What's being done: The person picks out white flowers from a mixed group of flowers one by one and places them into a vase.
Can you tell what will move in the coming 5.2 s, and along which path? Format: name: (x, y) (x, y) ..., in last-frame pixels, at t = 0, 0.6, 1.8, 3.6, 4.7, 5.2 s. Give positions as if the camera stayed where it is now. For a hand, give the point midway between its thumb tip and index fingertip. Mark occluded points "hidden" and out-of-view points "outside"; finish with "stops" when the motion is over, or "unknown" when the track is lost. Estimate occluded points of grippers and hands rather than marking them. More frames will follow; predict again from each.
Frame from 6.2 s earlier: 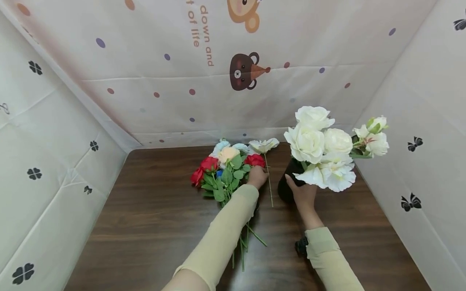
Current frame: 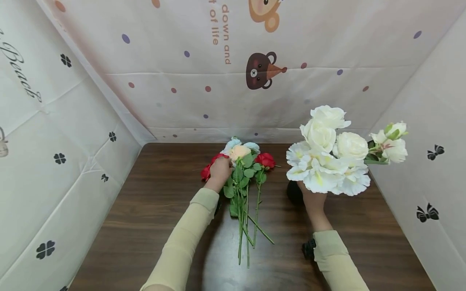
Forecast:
white rose with leaves: hidden (229, 160) hidden (230, 142) (233, 100) (237, 78)
peach rose: (240, 153) (240, 153) (240, 153) (246, 142) (273, 150) (273, 150)
left hand: (236, 168) (239, 178) unknown

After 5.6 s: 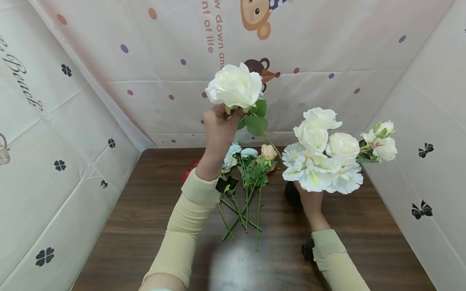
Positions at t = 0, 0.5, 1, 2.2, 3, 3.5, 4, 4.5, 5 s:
white rose with leaves: (234, 88) (235, 89) (224, 83) (276, 107) (306, 129) (307, 137) stops
left hand: (244, 107) (254, 103) (247, 98) (285, 121) (304, 142) (304, 152) (276, 135) (243, 145) (239, 166)

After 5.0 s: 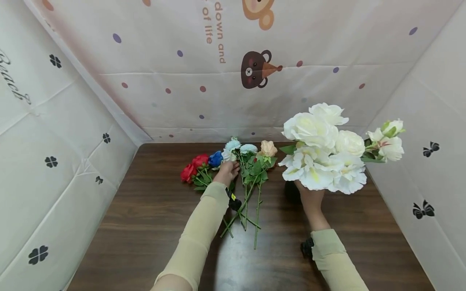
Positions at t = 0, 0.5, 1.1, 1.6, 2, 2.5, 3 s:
white iris flower: (228, 155) (229, 157) (229, 152) (220, 135) (209, 128) (213, 107) (236, 113)
left hand: (238, 162) (241, 162) (244, 157) (232, 144) (221, 136) (223, 121) (249, 118)

